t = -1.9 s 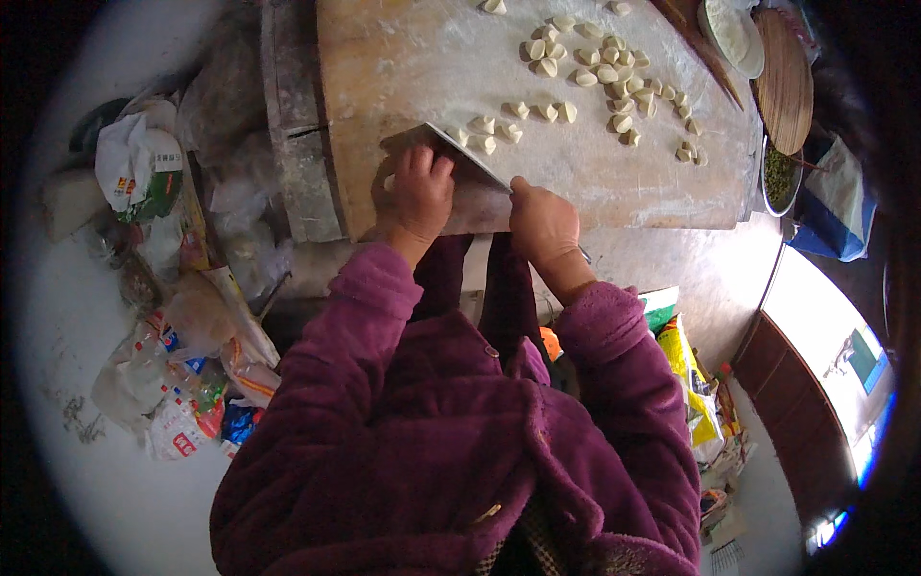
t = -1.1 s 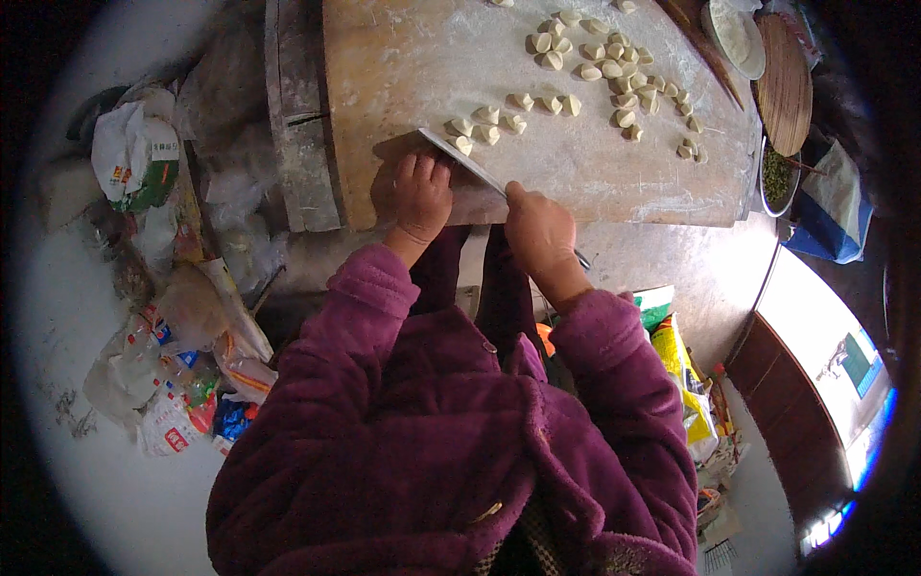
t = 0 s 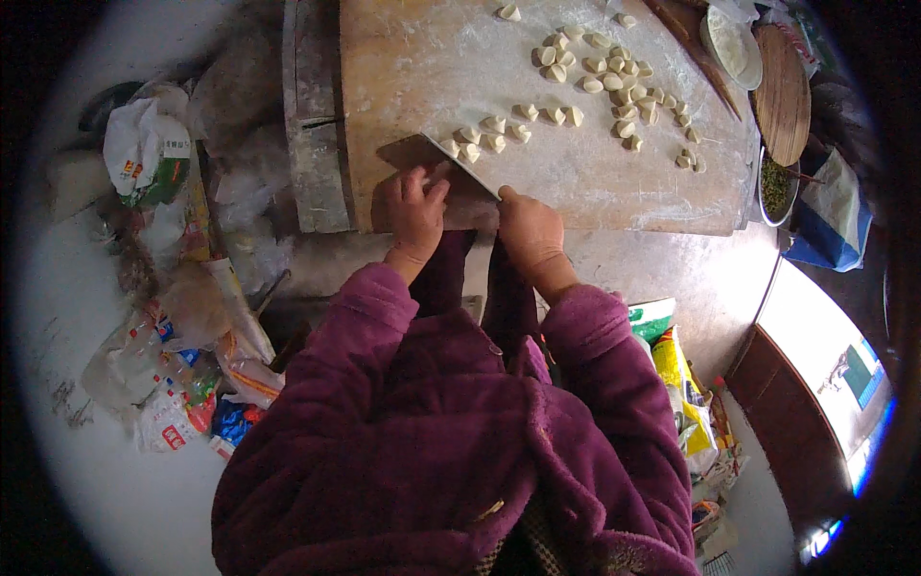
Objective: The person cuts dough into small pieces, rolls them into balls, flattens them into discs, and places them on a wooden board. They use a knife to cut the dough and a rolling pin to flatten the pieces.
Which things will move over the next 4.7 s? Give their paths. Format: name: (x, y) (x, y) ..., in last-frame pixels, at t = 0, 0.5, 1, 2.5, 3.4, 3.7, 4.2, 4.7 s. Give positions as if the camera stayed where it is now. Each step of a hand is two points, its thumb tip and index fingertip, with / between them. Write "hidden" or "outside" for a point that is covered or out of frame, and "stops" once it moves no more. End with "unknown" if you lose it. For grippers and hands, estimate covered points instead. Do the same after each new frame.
steel cleaver with black handle: (466, 173) (463, 194) (463, 189) (450, 213) (453, 221) (455, 220) (449, 210) (597, 198)
strip of dough: (430, 179) (430, 177) (429, 176) (422, 196) (426, 197) (427, 196) (435, 162) (446, 126)
left hand: (438, 193)/(439, 181) (442, 197)/(438, 179) (427, 201)/(424, 186) (435, 205)/(424, 192) (430, 211)/(422, 199) (434, 204)/(425, 193) (427, 212)/(422, 199) (439, 138)/(444, 118)
right hand: (506, 209)/(505, 205) (508, 232)/(507, 227) (505, 218)/(505, 216) (500, 242)/(504, 240) (510, 250)/(506, 243) (511, 249)/(506, 242) (493, 232)/(497, 228) (594, 236)/(597, 235)

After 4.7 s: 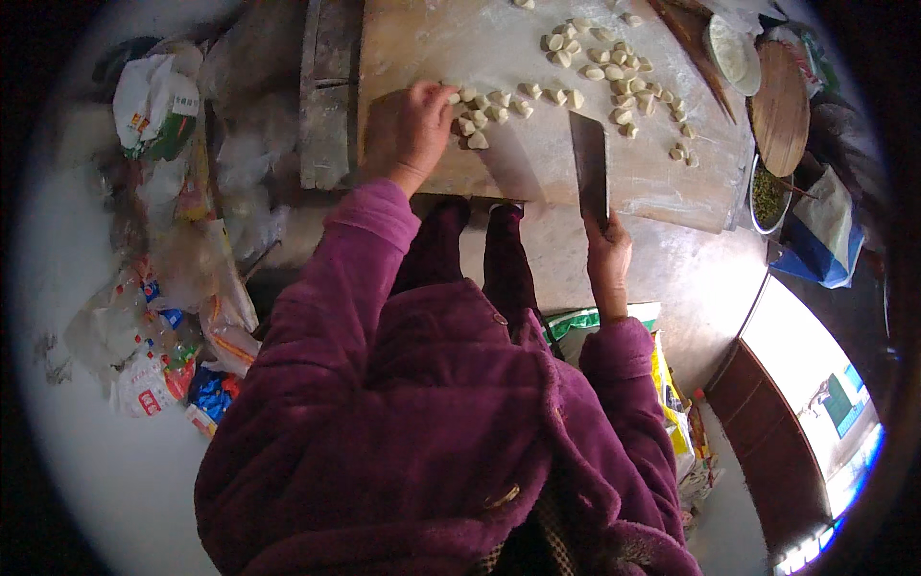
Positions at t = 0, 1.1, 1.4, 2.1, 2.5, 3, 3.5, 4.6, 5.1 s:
steel cleaver with black handle: (591, 176) (662, 240) (710, 217) (711, 183) (715, 184) (710, 182) (731, 201) (516, 160) (525, 158)
small dough piece: hidden (435, 82) (420, 105) (480, 125) (480, 125) (485, 132) (494, 144) (488, 146) (472, 131)
left hand: (445, 109)/(452, 90) (443, 97)/(431, 74) (423, 109)/(416, 96) (478, 135)/(475, 112) (480, 135)/(475, 117) (479, 141)/(480, 125) (488, 153)/(489, 141) (482, 159)/(488, 145) (485, 163)/(483, 149)
right hand: (586, 215)/(589, 217) (643, 272)/(641, 272) (690, 248)/(698, 244) (677, 218)/(694, 198) (587, 189)/(586, 171) (682, 219)/(706, 204) (700, 236)/(726, 227) (540, 207)/(535, 191) (542, 201)/(543, 189)

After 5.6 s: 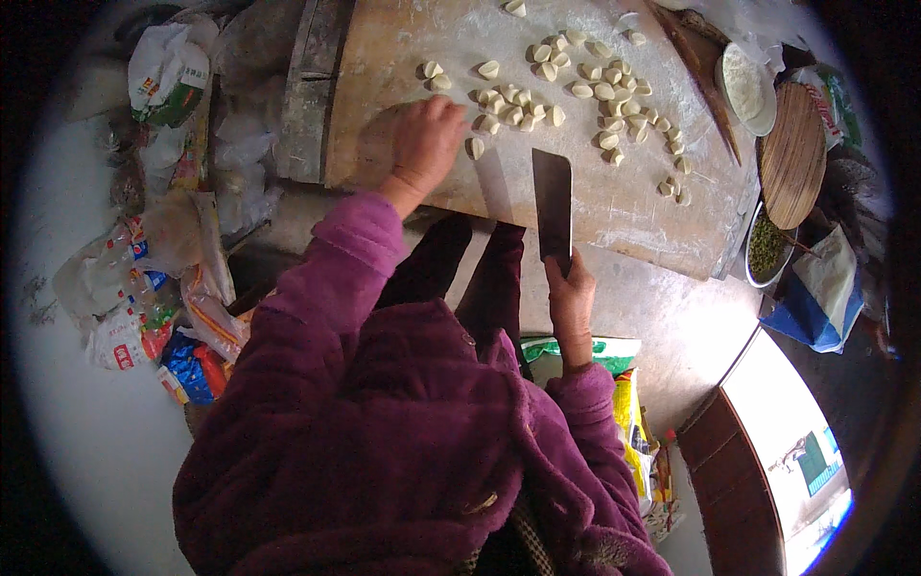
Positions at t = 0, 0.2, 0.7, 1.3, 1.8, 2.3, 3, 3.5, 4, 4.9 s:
steel cleaver with black handle: (553, 209) (557, 218) (513, 212) (463, 186) (463, 182) (466, 176) (500, 201) (518, 221) (528, 228) (544, 237)
small dough piece: (489, 125) (474, 135) (437, 160) (440, 163) (443, 157) (429, 136) (409, 105) (402, 92) stops
left hand: (467, 127)/(462, 116) (498, 134)/(497, 120) (438, 171)/(440, 151) (436, 172)/(438, 159) (440, 171)/(440, 155) (437, 183)/(442, 165) (409, 102)/(406, 94) (454, 156)/(455, 142) (472, 148)/(477, 142) (476, 164)/(485, 142)
right hand: (547, 257)/(553, 251) (549, 268)/(554, 264) (519, 262)/(522, 253) (490, 233)/(496, 223) (500, 235)/(498, 229) (491, 223)/(494, 218) (510, 250)/(515, 242) (523, 269)/(525, 262) (530, 274)/(532, 267) (540, 282)/(543, 276)

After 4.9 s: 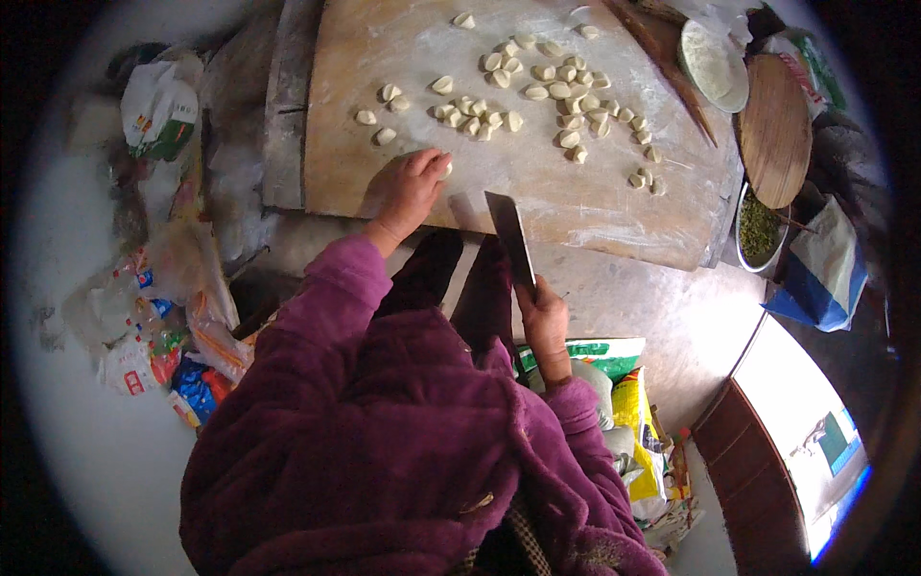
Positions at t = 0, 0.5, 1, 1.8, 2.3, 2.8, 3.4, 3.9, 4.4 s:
steel cleaver with black handle: (512, 242) (507, 239) (539, 237) (581, 251) (578, 249) (575, 252) (534, 219) (527, 214) (528, 212)
small dough piece: hidden hidden hidden (544, 92) (548, 93) (553, 102) (513, 174) stops
left hand: (445, 178)/(450, 155) (441, 175)/(449, 156) (469, 170)/(483, 147) (528, 108)/(537, 88) (536, 109)/(540, 89) (543, 118)/(552, 98) (503, 186)/(514, 160) (498, 178)/(504, 169) (500, 175)/(506, 167)
right hand: (519, 287)/(523, 282) (517, 286)/(522, 281) (539, 282)/(544, 276) (573, 292)/(577, 289) (573, 291)/(578, 296) (569, 294)/(575, 298) (534, 267)/(540, 258) (535, 268)/(540, 256) (542, 267)/(543, 259)

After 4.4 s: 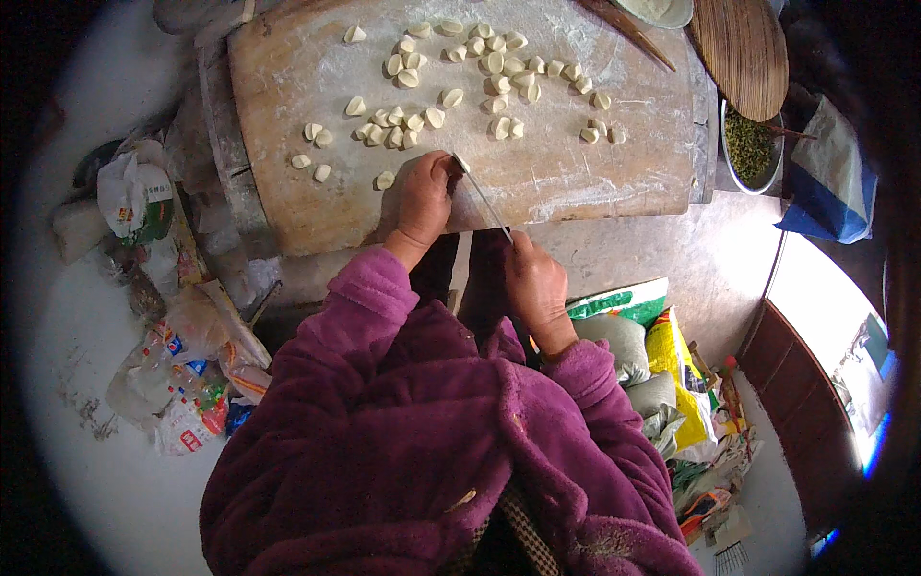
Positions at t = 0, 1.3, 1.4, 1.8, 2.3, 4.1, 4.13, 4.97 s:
steel cleaver with black handle: (485, 199) (606, 204) (636, 196) (676, 165) (641, 147) (655, 137) (657, 134) (662, 127)
small dough piece: (459, 164) (477, 156) (470, 155) (439, 153) stops
left hand: (447, 171)/(450, 161) (473, 164)/(470, 144) (478, 165)/(475, 148) (476, 168)/(476, 161) (399, 185)/(394, 166) (417, 190)/(416, 156) (415, 191)/(414, 155) (418, 169)/(390, 143)
right hand: (514, 251)/(513, 243) (583, 241)/(583, 246) (611, 236)/(609, 238) (655, 202)/(662, 201) (612, 191)/(645, 176) (636, 182)/(657, 162) (639, 180)/(659, 159) (597, 121)/(599, 90)

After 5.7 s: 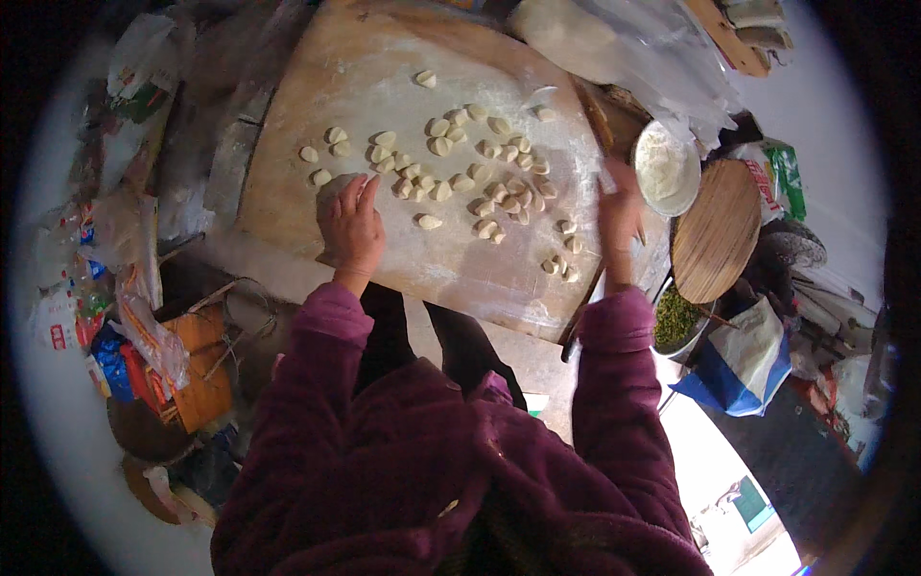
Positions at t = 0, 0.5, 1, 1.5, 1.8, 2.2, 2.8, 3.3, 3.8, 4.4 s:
small rounded dough lump: hidden (367, 222) (382, 210) (311, 232) (327, 209) (347, 183) (389, 231) hidden hidden hidden
left hand: (373, 210)/(378, 181) (329, 185)/(364, 164) (343, 165)/(389, 153) (293, 192)/(317, 182) (291, 175)/(304, 168) (341, 132)/(375, 129) (363, 162)/(409, 171) (431, 181)/(418, 128) (400, 175)/(408, 134) (442, 210)/(450, 165)
right hand: (596, 177)/(605, 163) (651, 145)/(654, 138) (675, 185)/(677, 167) (510, 111)/(509, 89) (560, 164)/(561, 152) (482, 209)/(489, 183) (393, 233)/(405, 219) (543, 238)/(581, 236) (432, 201)/(430, 154) (455, 193)/(457, 155)

